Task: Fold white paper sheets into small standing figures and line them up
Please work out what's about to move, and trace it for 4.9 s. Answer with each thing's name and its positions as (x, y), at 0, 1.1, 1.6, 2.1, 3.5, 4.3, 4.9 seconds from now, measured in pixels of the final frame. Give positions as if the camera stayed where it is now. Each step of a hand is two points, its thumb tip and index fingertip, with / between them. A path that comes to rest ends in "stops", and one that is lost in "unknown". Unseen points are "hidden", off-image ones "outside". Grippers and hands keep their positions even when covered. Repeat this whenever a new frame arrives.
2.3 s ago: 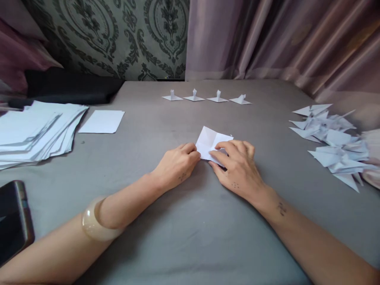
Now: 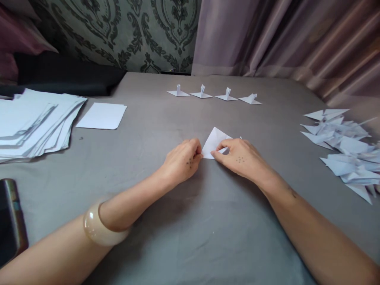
left hand: (199, 155)/(199, 156) (210, 168)/(206, 169) (211, 169)/(209, 165) (211, 172)/(212, 162) (207, 156)/(200, 162) (203, 158)/(198, 162) (195, 144)/(190, 152)
right hand: (214, 152)/(217, 157) (221, 156)/(219, 147) (235, 159)/(234, 157) (227, 165)/(218, 157) (219, 170)/(216, 166) (211, 173)/(209, 162) (207, 176)/(203, 161)

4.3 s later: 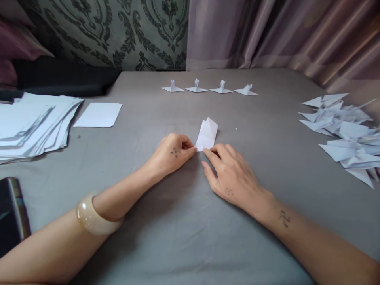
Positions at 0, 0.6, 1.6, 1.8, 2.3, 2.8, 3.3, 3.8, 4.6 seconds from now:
white paper being folded: (207, 135) (205, 136) (208, 136) (210, 138) (208, 138) (208, 147) (205, 144) stops
left hand: (197, 149)/(193, 154) (189, 136)/(185, 145) (192, 146)/(199, 143) (198, 150)/(202, 146) (198, 149)/(205, 146) (206, 158)/(206, 158) (206, 160)/(205, 161) (207, 158)/(203, 161) (207, 158)/(208, 155)
right hand: (206, 164)/(204, 153) (202, 166)/(198, 152) (215, 159)/(216, 146) (207, 156)/(215, 140) (221, 144)/(217, 148) (217, 141)/(212, 139) (225, 164)/(215, 164) (224, 164)/(219, 164) (227, 161)/(219, 152)

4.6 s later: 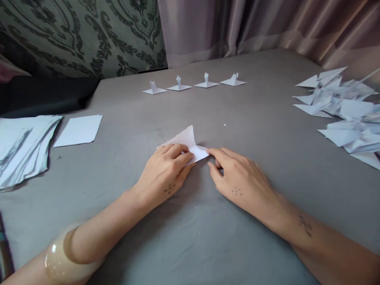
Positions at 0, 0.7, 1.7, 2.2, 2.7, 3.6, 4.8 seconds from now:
left hand: (192, 163)/(194, 159) (193, 163)/(187, 169) (191, 155)/(184, 165) (190, 156)/(185, 163) (188, 157)/(185, 164) (188, 156)/(185, 165) (181, 155)/(186, 152)
right hand: (215, 164)/(206, 154) (209, 164)/(208, 165) (207, 159)/(211, 164) (214, 158)/(218, 158) (214, 157)/(210, 157) (209, 181)/(197, 176) (196, 177)/(190, 160)

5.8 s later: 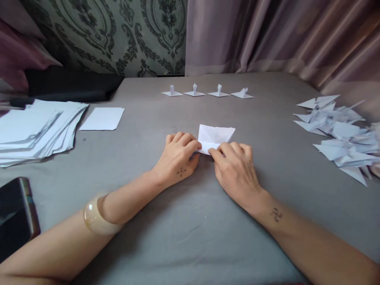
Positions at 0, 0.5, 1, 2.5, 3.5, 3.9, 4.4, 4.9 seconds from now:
white paper being folded: (213, 139) (212, 140) (207, 139) (205, 139) (213, 139) (211, 139) (215, 140) (208, 140)
left hand: (196, 153)/(200, 150) (200, 158)/(196, 162) (195, 154)/(195, 159) (196, 157)/(208, 160) (198, 161)/(210, 155) (203, 164)/(210, 158) (208, 172)/(213, 154) (207, 172)/(209, 161)
right hand: (218, 156)/(211, 155) (212, 156)/(211, 158) (211, 148)/(214, 156) (212, 149)/(212, 152) (222, 153)/(216, 152) (222, 160)/(213, 153) (221, 165)/(213, 160) (217, 167)/(212, 159)

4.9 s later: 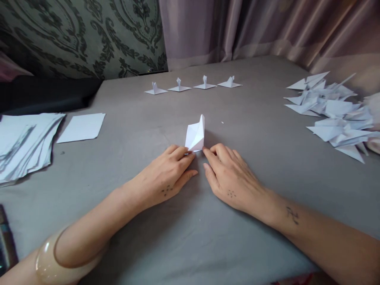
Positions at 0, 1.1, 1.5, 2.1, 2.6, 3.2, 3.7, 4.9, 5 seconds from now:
white paper being folded: (195, 136) (192, 137) (190, 134) (202, 147) (202, 159) (207, 163) (211, 175) (223, 170) (224, 173)
left hand: (197, 171)/(199, 159) (192, 151)/(186, 147) (193, 150)/(185, 144) (191, 159)/(192, 158) (193, 161)/(199, 160) (195, 141)/(193, 131) (206, 161)/(208, 159) (203, 155)/(206, 155) (206, 158)/(208, 158)
right hand: (207, 164)/(203, 156) (205, 162)/(201, 149) (214, 150)/(205, 140) (220, 150)/(208, 132) (214, 159)/(208, 154) (218, 156)/(213, 155) (216, 161)/(212, 160) (230, 156)/(225, 139) (224, 158)/(219, 148)

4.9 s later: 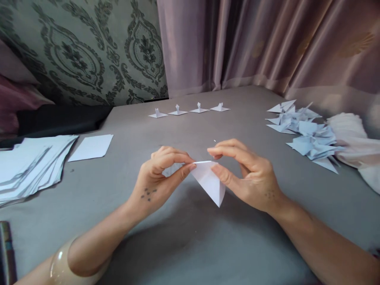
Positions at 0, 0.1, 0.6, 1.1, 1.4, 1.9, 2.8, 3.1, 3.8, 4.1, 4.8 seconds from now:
white paper being folded: (210, 179) (211, 182) (211, 181) (196, 170) (191, 160) (181, 161) (182, 164) (179, 157) (179, 156) stops
left hand: (195, 168)/(197, 168) (198, 171)/(199, 170) (195, 169)/(193, 172) (187, 152)/(184, 156) (191, 171)/(191, 163) (181, 175)/(183, 177) (183, 182)/(184, 187) (182, 176)/(183, 179) (188, 169)/(184, 173) (185, 164)/(182, 170) (184, 162)/(180, 166)
right hand: (215, 168)/(209, 155) (210, 169)/(206, 162) (208, 166)/(205, 169) (206, 160)/(205, 160) (201, 162)/(203, 159) (204, 168)/(196, 162) (208, 178)/(202, 179) (205, 175)/(198, 173) (200, 167)/(198, 168) (200, 165)/(198, 167) (200, 164)/(200, 167)

